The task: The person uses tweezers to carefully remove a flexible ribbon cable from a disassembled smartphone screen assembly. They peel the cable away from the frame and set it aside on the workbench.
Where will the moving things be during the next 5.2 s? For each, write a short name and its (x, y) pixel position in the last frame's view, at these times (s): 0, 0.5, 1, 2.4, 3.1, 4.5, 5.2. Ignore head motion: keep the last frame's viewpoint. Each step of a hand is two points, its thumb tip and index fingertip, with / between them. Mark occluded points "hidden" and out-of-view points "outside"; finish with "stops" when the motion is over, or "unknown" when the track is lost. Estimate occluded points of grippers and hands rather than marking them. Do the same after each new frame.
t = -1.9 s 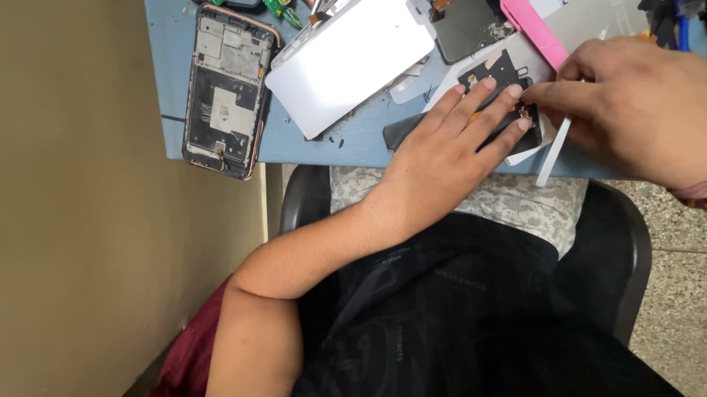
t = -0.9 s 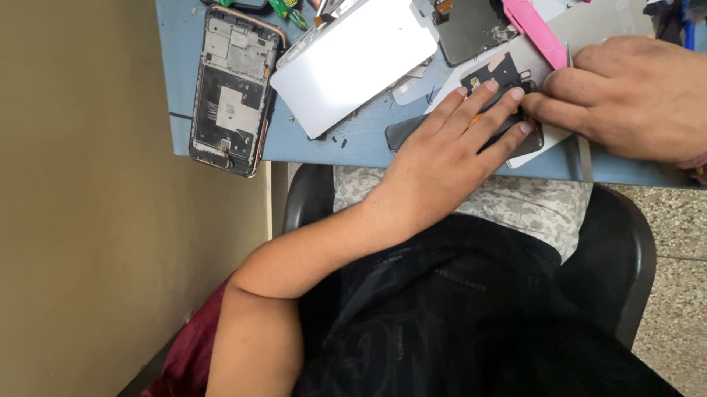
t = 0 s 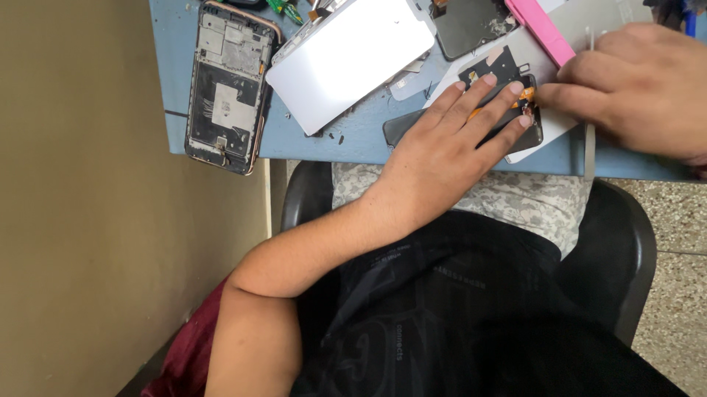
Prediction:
metal tweezers: (590, 107) (578, 109) (576, 109) hidden (562, 191) hidden (567, 106)
right hand: (575, 110)/(538, 91) (578, 116)/(538, 98) (573, 110)/(532, 89) outside (554, 165)/(518, 139) (585, 107)/(596, 92) (538, 97)/(555, 91)

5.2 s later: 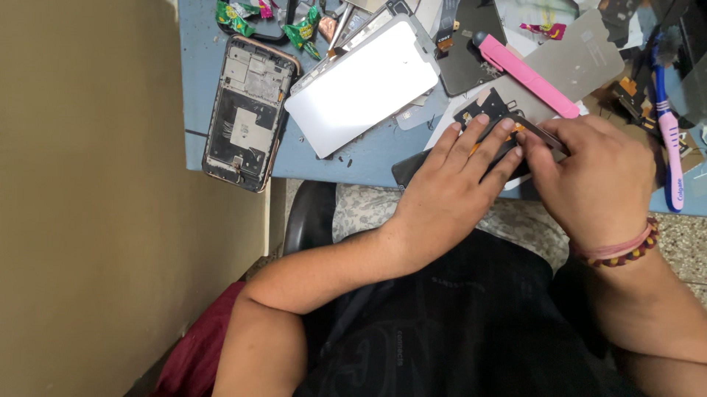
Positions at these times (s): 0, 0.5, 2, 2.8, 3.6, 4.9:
metal tweezers: (556, 144) (546, 137) (599, 151) (541, 197) (543, 200) (651, 219)
black smartphone screen assembly: (462, 161) (460, 159) (474, 162) (469, 169) stops
left hand: (485, 187)/(513, 147) (484, 185)/(508, 147) (502, 209)/(521, 147) (482, 177)/(494, 125) (502, 158)/(538, 110) (524, 168)/(524, 148)
right hand: (529, 136)/(545, 131) (526, 140)/(548, 135) (561, 154)/(576, 139) (524, 187)/(531, 171) (517, 189)/(524, 175) outside/(651, 214)

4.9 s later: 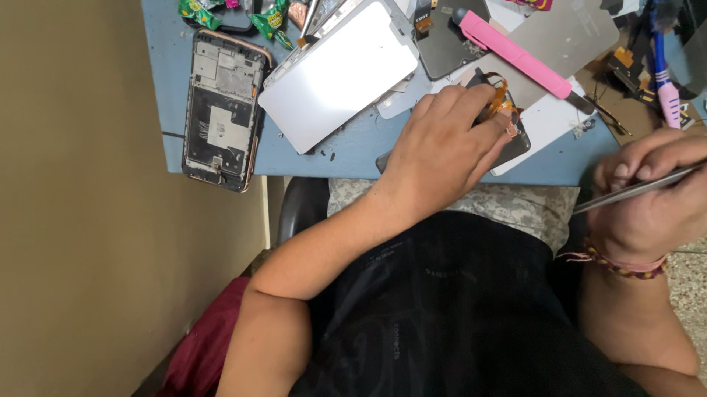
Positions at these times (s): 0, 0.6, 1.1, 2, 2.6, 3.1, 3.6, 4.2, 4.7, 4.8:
metal tweezers: (646, 186) (606, 183) (592, 184) (580, 178) (561, 186) (575, 178) (570, 182) (555, 184) (565, 183) (566, 183)
left hand: (506, 140)/(505, 119) (508, 188)/(502, 120) (498, 189)/(508, 119) (497, 189)/(505, 118) (489, 185)/(506, 115) (488, 184)/(506, 115) (487, 183)/(508, 114) (487, 183)/(505, 117) (485, 175)/(506, 117) (486, 172)/(506, 115)
right hand: outside/(646, 181) (558, 159)/(584, 164) (548, 151)/(569, 156) (537, 148)/(559, 155) (525, 143)/(546, 165) (536, 149)/(559, 162) (528, 148)/(551, 164) (523, 144)/(540, 164) (526, 147)/(551, 160) (527, 146)/(551, 159)

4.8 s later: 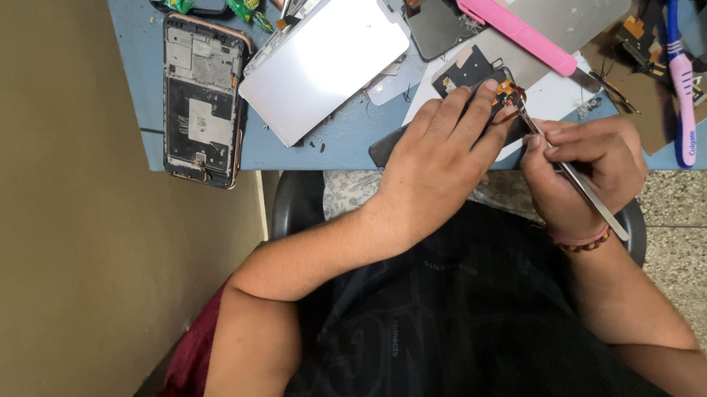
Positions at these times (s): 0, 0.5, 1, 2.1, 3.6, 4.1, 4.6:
metal tweezers: (572, 174) (555, 176) (562, 174) (573, 175) (575, 175) (557, 179) (549, 180)
left hand: (486, 164)/(507, 103) (483, 170)/(506, 103) (484, 161)/(507, 104) (481, 173)/(508, 105) (479, 178)/(508, 110) (475, 155)/(506, 114) (478, 156)/(512, 112)
right hand: (529, 135)/(556, 149) (522, 135)/(538, 153) (532, 134)/(556, 149) (533, 146)/(565, 134) (547, 138)/(564, 138) (532, 141)/(547, 140) (523, 147)/(539, 147)

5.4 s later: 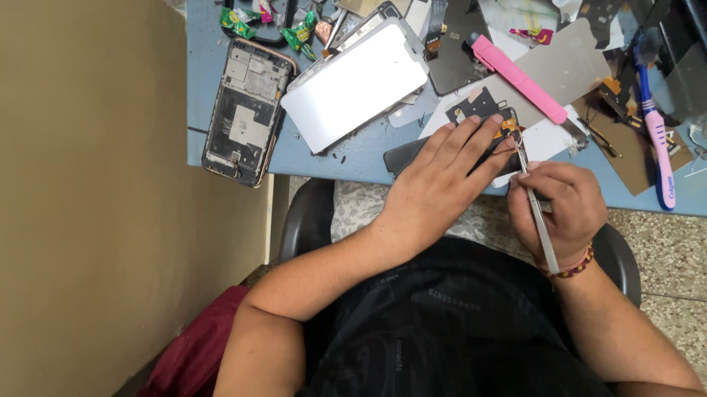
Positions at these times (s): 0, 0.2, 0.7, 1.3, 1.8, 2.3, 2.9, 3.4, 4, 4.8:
metal tweezers: (535, 205) (533, 205) (530, 209) (566, 207) (568, 207) (555, 206) (541, 205) (559, 205) (592, 157) (567, 160)
right hand: (514, 180)/(527, 177) (514, 179)/(526, 177) (511, 178)/(523, 177) (535, 175)/(560, 175) (534, 173)/(559, 172) (527, 170)/(545, 178) (518, 164)/(531, 179) (533, 165)/(551, 170) (564, 159)/(549, 127) (576, 148)/(525, 133)

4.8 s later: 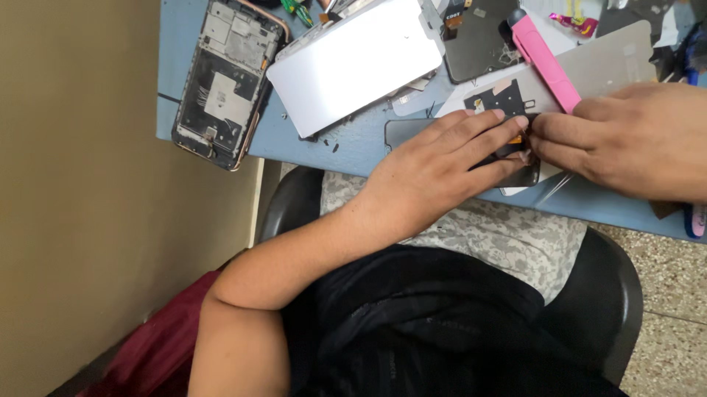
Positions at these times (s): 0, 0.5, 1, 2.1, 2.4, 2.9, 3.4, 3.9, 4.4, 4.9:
metal tweezers: (577, 169) (576, 174) (594, 196) (658, 248) (624, 231) (599, 230) (604, 226) (608, 233) (602, 227) (592, 222)
thin orange ribbon cable: (528, 137) (531, 138) hidden (612, 138) stops
left hand: (480, 178)/(516, 155) (480, 179)/(513, 155) (482, 178)/(516, 154) (482, 167)/(524, 139) (483, 174)/(528, 148) (483, 173)/(519, 150) (486, 172)/(521, 148) (483, 174)/(521, 143) (478, 177)/(526, 140) (477, 183)/(521, 144)
right hand: (589, 157)/(535, 136) (574, 160)/(541, 138) (586, 185)/(560, 158) (658, 218)/(657, 208) (583, 208)/(603, 207) (556, 200)/(583, 209) (561, 194)/(587, 204) (559, 199)/(587, 211) (557, 193)/(580, 204) (555, 190)/(575, 197)

